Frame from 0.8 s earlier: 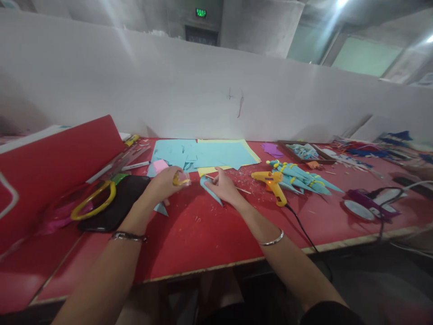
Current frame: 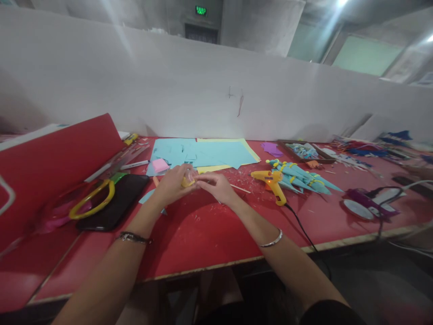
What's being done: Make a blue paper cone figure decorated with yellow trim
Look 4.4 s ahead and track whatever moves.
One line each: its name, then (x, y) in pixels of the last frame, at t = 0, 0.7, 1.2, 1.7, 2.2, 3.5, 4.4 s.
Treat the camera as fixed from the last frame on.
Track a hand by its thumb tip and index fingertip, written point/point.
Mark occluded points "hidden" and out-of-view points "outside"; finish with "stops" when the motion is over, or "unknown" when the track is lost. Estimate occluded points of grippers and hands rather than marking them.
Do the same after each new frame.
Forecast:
blue paper cone figure with yellow top: (210, 188) (210, 188) (210, 188) (210, 188) (210, 186) (194, 180) (196, 181)
clear plastic bag of yellow trim: (189, 180) (194, 183) (191, 182) (179, 183) (170, 185) stops
left hand: (197, 183)/(193, 172) (202, 188)/(197, 176) (201, 184)/(195, 174) (182, 180)/(179, 168) (207, 181)/(199, 190) (206, 177)/(199, 177) (205, 176)/(202, 180)
right hand: (197, 183)/(192, 180) (197, 187)/(196, 190) (206, 172)/(203, 174) (210, 171)/(210, 170) (214, 173)/(213, 177) (217, 164)/(213, 166) (215, 165)/(211, 168)

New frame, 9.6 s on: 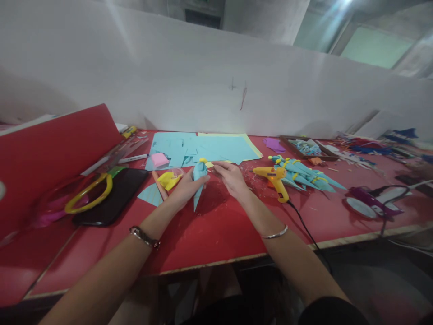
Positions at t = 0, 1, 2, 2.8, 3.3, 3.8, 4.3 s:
left hand: (210, 176)/(206, 176) (210, 176)/(206, 175) (210, 176)/(206, 174) (210, 178)/(207, 172) (209, 180)/(204, 164) stops
right hand: (214, 165)/(213, 163) (217, 161)/(214, 163) (213, 165)/(214, 163) (214, 162)/(211, 161) (204, 172)/(199, 169) (204, 172)/(198, 170) (204, 172)/(202, 171)

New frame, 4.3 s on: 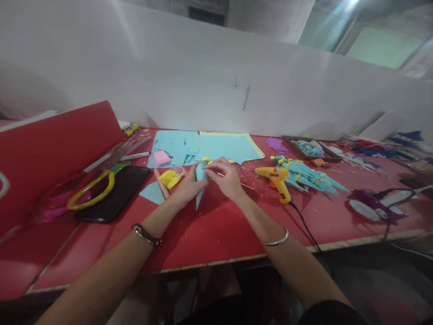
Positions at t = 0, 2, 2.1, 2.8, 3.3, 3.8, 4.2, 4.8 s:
blue paper cone figure with yellow top: (201, 177) (188, 167) (191, 168) (197, 170) stops
clear plastic bag of yellow trim: (171, 178) (198, 179) (199, 180) (199, 186) (199, 188) (203, 188) (202, 189) (204, 185)
left hand: (209, 180)/(206, 162) (195, 174)/(191, 166) (199, 175)/(195, 167) (203, 176)/(198, 172) (205, 176)/(199, 172) (205, 179)/(198, 177) (203, 180)/(198, 179) (201, 180)/(200, 179)
right hand: (206, 171)/(204, 170) (206, 178)/(204, 167) (206, 181)/(203, 171) (203, 179)/(205, 180) (206, 184)/(202, 188) (206, 191)/(206, 194) (209, 192)/(210, 197) (211, 181)/(212, 180)

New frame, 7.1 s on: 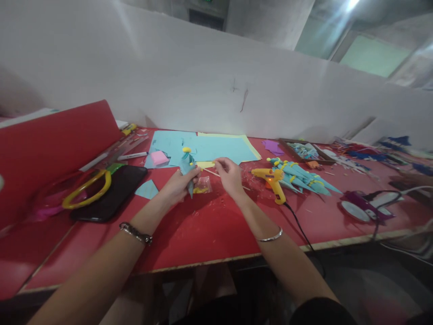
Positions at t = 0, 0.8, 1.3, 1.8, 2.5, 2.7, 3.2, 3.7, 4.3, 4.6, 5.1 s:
right hand: (216, 162)/(213, 164) (210, 166)/(214, 163) (207, 166)/(215, 166) (214, 161)/(215, 170) (212, 163)/(210, 170) (209, 167)/(207, 163) (210, 167)/(208, 164) (211, 166)/(211, 164) stops

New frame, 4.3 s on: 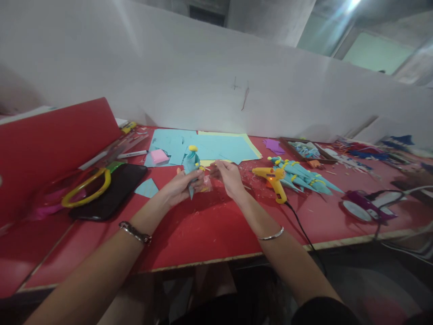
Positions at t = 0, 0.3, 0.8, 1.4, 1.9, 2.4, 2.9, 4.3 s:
blue paper cone figure with yellow top: (191, 163) (191, 163) (192, 163) (191, 163) (192, 164) (193, 165) (193, 165) (195, 172)
right hand: (214, 161)/(212, 165) (213, 163)/(211, 164) (214, 163)/(213, 166) (213, 165)/(213, 165) (211, 165)/(211, 164) (215, 162)/(213, 160) (213, 163)/(212, 160) (204, 167)/(199, 165)

